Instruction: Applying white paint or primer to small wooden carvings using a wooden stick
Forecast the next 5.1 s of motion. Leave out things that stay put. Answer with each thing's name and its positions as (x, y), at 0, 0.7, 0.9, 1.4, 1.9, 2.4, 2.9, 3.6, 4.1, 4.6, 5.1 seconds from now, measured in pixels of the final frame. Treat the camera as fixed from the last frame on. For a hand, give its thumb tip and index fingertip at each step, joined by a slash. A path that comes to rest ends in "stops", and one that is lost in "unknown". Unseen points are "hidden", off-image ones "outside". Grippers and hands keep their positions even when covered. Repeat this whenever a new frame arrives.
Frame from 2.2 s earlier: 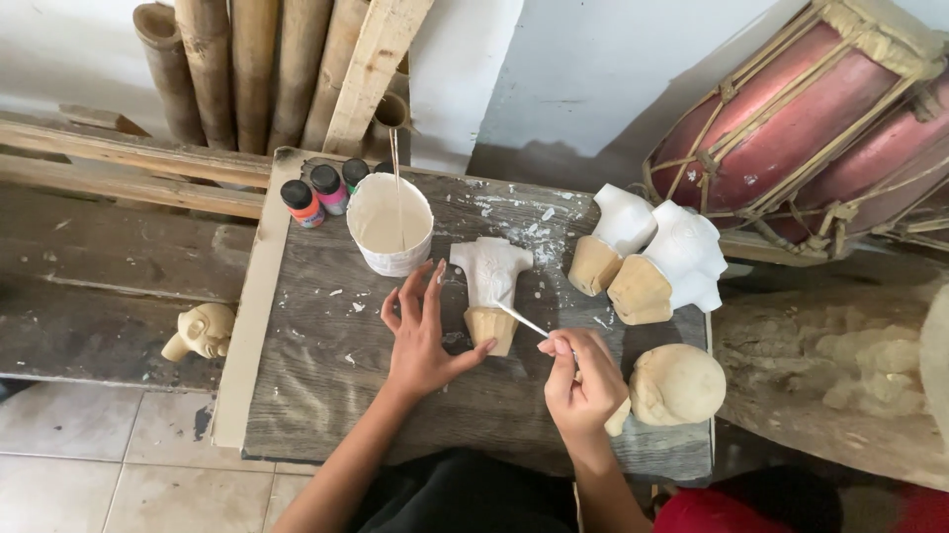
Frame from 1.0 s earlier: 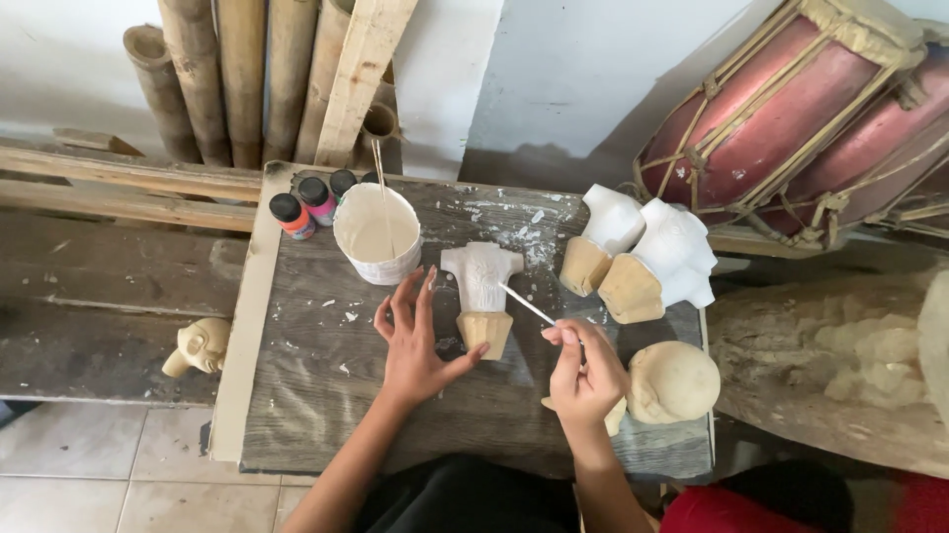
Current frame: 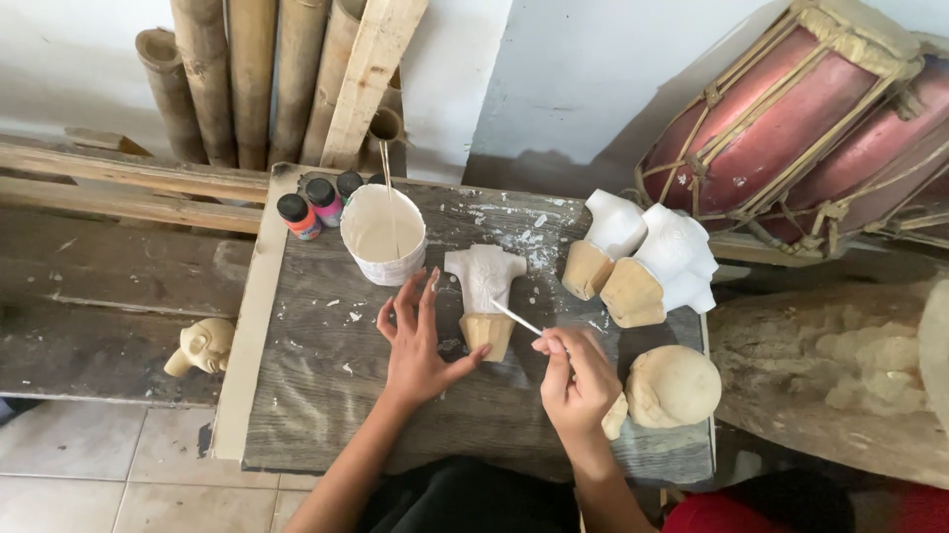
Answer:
thin white paintbrush with blue end: (528, 326) (511, 313) (508, 324) (497, 300) (483, 285) (501, 305) (518, 313) (533, 306) (535, 310) (529, 322) (526, 316)
right hand: (555, 330)/(541, 335) (537, 316)/(525, 326) (536, 318)/(523, 333) (520, 293)/(510, 306) (501, 274)/(494, 283) (525, 291)/(514, 301) (551, 301)/(537, 315) (576, 299)/(558, 309) (576, 315)/(560, 322) (559, 322)/(545, 331) (555, 319)/(541, 326)

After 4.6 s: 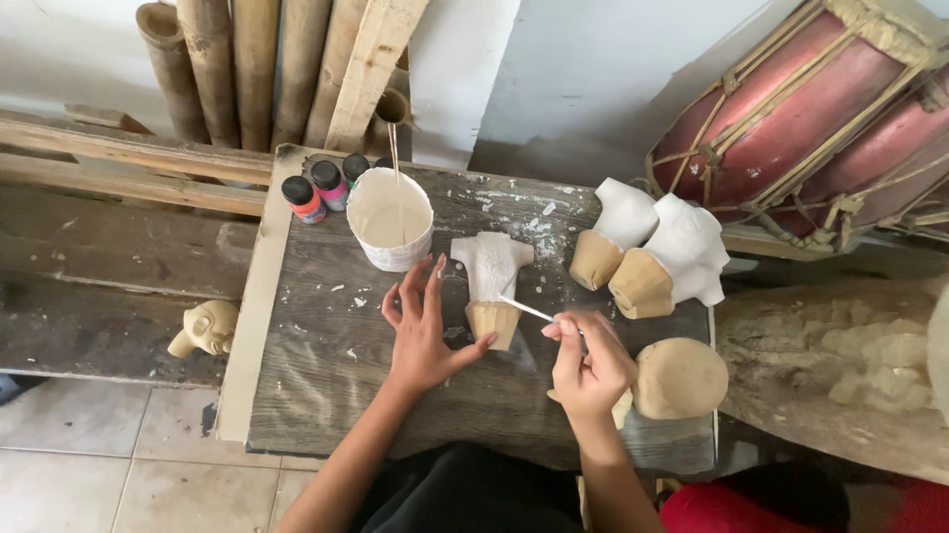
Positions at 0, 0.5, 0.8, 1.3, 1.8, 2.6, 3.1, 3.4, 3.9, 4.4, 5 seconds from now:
thin white paintbrush with blue end: (538, 312) (535, 306) (533, 304) (520, 312) (515, 307) (495, 272) (476, 243) (478, 243) (476, 246) (490, 248) (555, 281)
right hand: (569, 313)/(554, 322) (565, 310)/(550, 317) (561, 310)/(546, 317) (548, 311)/(532, 321) (539, 308)/(527, 319) (516, 261)/(508, 272) (486, 230)/(482, 239) (485, 229)/(482, 237) (482, 233)/(478, 239) (506, 237)/(503, 243) (594, 278)/(577, 286)

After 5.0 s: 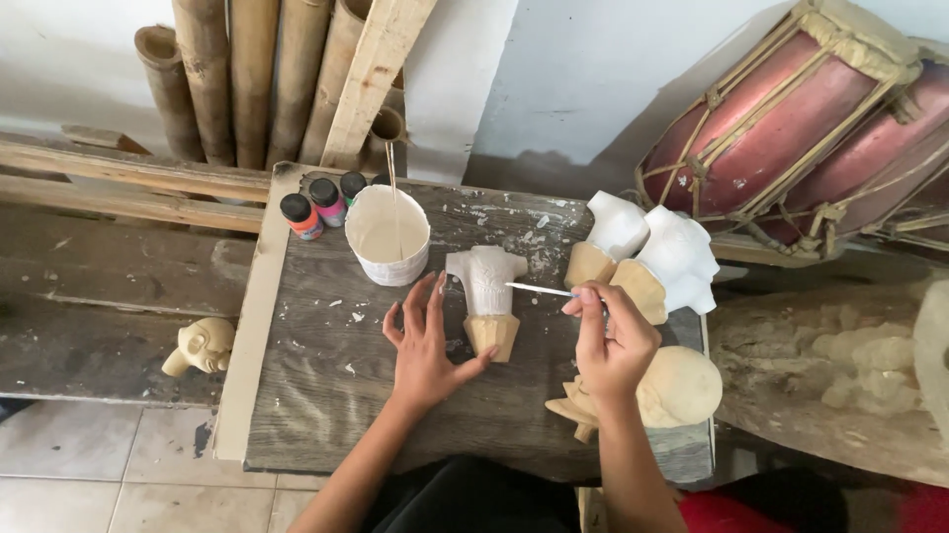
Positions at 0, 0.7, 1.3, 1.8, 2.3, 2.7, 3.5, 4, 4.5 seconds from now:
thin white paintbrush with blue end: (552, 290) (556, 287) (558, 264) (580, 264) (589, 304) (588, 312) (594, 311) (609, 307) (613, 297)
left hand: (498, 352)/(442, 275) (494, 350)/(446, 276) (495, 348)/(445, 274) (496, 349)/(446, 277) (520, 357)/(447, 288) (505, 355)/(445, 289) (489, 349)/(428, 297) (475, 354)/(445, 316) (480, 354)/(454, 320)
right hand: (589, 287)/(573, 295) (598, 283)/(580, 291) (596, 258)/(579, 264) (630, 269)/(613, 268) (644, 314)/(621, 315) (641, 323)/(620, 322) (652, 325)/(629, 324) (678, 327)/(652, 324) (693, 323)/(672, 321)

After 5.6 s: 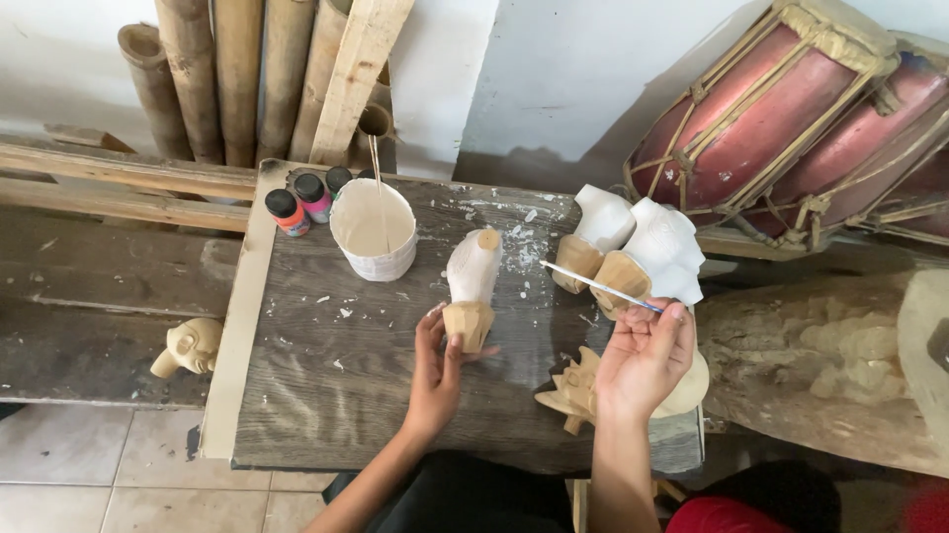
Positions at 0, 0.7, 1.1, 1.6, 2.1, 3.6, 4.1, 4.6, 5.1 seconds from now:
thin white paintbrush with blue end: (601, 286) (594, 286) (584, 283) (509, 240) (363, 223) (417, 197) (494, 208) (551, 248) (549, 257)
left hand: (451, 341)/(440, 309) (461, 343)/(446, 317) (486, 363)/(448, 316) (472, 364)/(449, 311) stops
right hand: (681, 309)/(657, 307) (672, 306)/(647, 307) (660, 299)/(636, 303) (564, 226)/(543, 231) (364, 222)/(374, 228) (469, 149)/(456, 170) (560, 173)/(544, 186) (618, 234)/(597, 246) (610, 245)/(589, 254)

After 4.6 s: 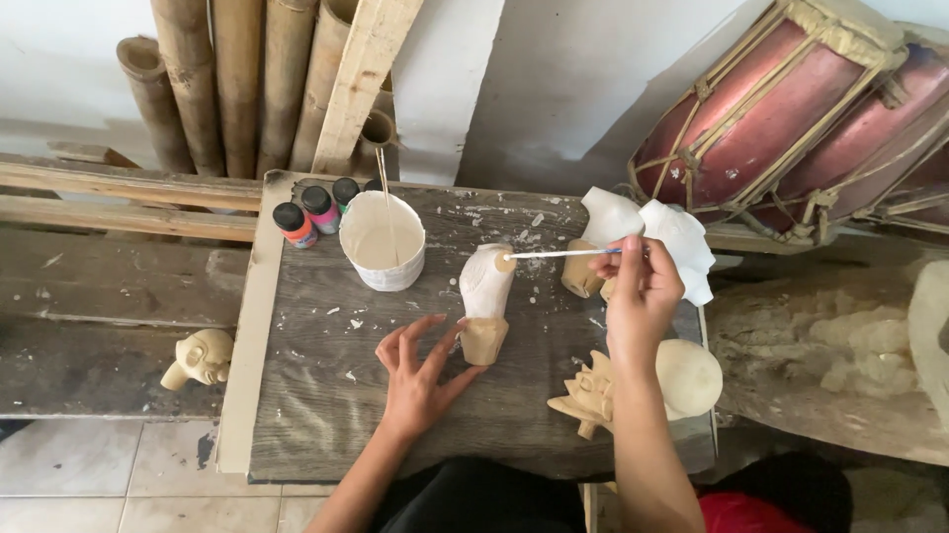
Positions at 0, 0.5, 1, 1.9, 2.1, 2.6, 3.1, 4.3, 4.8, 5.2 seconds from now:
thin white paintbrush with blue end: (564, 253) (562, 262) (566, 266) (570, 266) (567, 277) (569, 275) (569, 264) (573, 274) (553, 302) (549, 305)
right hand: (631, 238)/(610, 249) (624, 250)/(602, 259) (623, 262)/(601, 267) (629, 267)/(607, 270) (625, 274)/(602, 278) (629, 274)/(606, 278) (626, 266)/(603, 270) (631, 285)/(609, 286) (601, 312)/(582, 312) (588, 320)/(573, 321)

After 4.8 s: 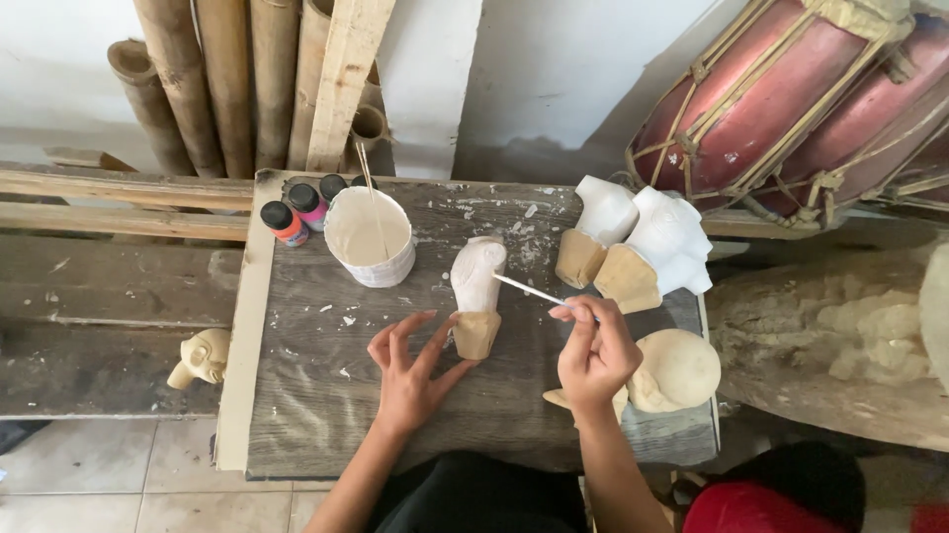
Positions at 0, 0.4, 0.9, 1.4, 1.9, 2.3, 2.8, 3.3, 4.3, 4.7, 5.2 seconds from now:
thin white paintbrush with blue end: (540, 295) (534, 297) (536, 280) (527, 271) (537, 285) (541, 276) (529, 282) (383, 234) (423, 216) (446, 219) (550, 262)
right hand: (588, 304)/(569, 304) (574, 312)/(560, 314) (581, 297)/(564, 298) (569, 287)/(554, 290) (581, 297)/(564, 301) (581, 292)/(565, 295) (576, 298)/(559, 295) (397, 220)/(395, 228) (466, 193)/(453, 200) (502, 196)/(485, 211) (622, 254)/(597, 264)

